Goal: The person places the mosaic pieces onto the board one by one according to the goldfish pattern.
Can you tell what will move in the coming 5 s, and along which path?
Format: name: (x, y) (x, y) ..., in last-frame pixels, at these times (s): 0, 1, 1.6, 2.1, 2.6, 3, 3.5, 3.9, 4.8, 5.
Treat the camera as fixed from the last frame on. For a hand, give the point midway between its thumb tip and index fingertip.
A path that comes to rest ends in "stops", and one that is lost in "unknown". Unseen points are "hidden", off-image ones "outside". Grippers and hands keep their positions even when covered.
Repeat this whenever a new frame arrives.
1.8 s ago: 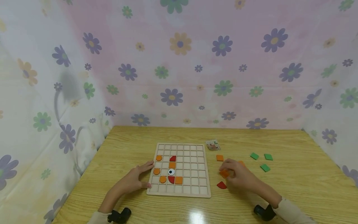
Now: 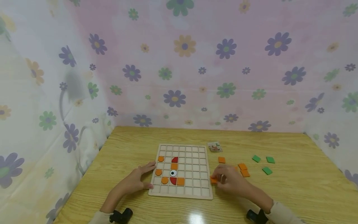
orange square tile: (214, 180) (198, 182) (192, 182) (188, 182) stops
right hand: (218, 182) (203, 184) (196, 184) (193, 185) (194, 185) (205, 181) (219, 177) (231, 175) (246, 178) (247, 177)

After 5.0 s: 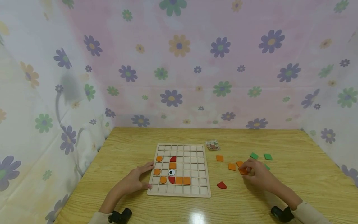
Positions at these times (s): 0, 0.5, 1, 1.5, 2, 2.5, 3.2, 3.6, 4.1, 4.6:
orange square tile: (243, 172) (240, 173) (235, 173) (227, 172) (212, 171) (203, 171) (191, 172) (182, 173) (179, 174) (178, 174)
right hand: (244, 175) (243, 175) (239, 175) (230, 174) (216, 173) (206, 173) (193, 174) (186, 175) (182, 175) (181, 175)

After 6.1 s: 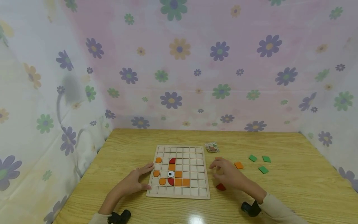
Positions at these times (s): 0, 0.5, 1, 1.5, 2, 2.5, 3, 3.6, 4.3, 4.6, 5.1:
orange square tile: (227, 168) (227, 168) (228, 168) (227, 170) (223, 172) (215, 174) (207, 174) (196, 175) (186, 175) stops
right hand: (214, 174) (226, 172) (229, 172) (230, 172) (227, 174) (220, 175) (211, 176) (200, 176) (190, 177) (189, 177) (194, 175)

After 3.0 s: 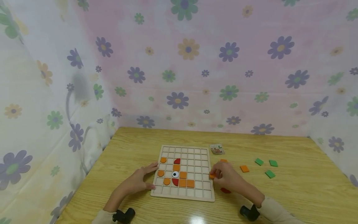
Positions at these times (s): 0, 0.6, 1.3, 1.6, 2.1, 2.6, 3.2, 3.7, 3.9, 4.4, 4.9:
orange square tile: (213, 176) (201, 176) (191, 176) stops
right hand: (216, 178) (205, 178) (195, 178) (194, 178) (199, 177) (217, 174) (238, 171) (248, 171) (247, 171) (246, 172) (243, 172)

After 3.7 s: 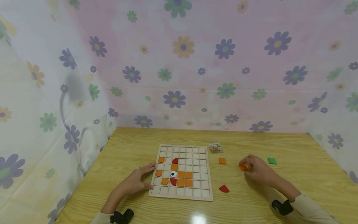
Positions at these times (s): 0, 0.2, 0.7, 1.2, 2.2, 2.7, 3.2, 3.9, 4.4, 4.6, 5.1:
orange square tile: (243, 167) (243, 167) (241, 168) (238, 169) (220, 169) (207, 169) (196, 168) (183, 167) stops
right hand: (246, 169) (245, 169) (244, 170) (242, 171) (224, 171) (210, 170) (199, 170) (186, 169) (184, 168) (188, 169) (202, 166)

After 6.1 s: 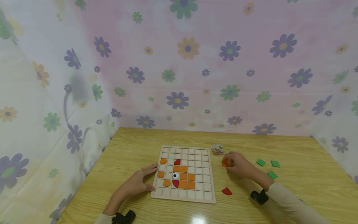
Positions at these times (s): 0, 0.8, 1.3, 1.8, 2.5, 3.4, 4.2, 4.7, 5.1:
orange square tile: (225, 163) (219, 167) (211, 167) (203, 169) (193, 170) stops
right hand: (228, 166) (223, 168) (214, 169) (205, 170) (196, 171) (193, 170) (197, 172) (213, 176) (223, 185)

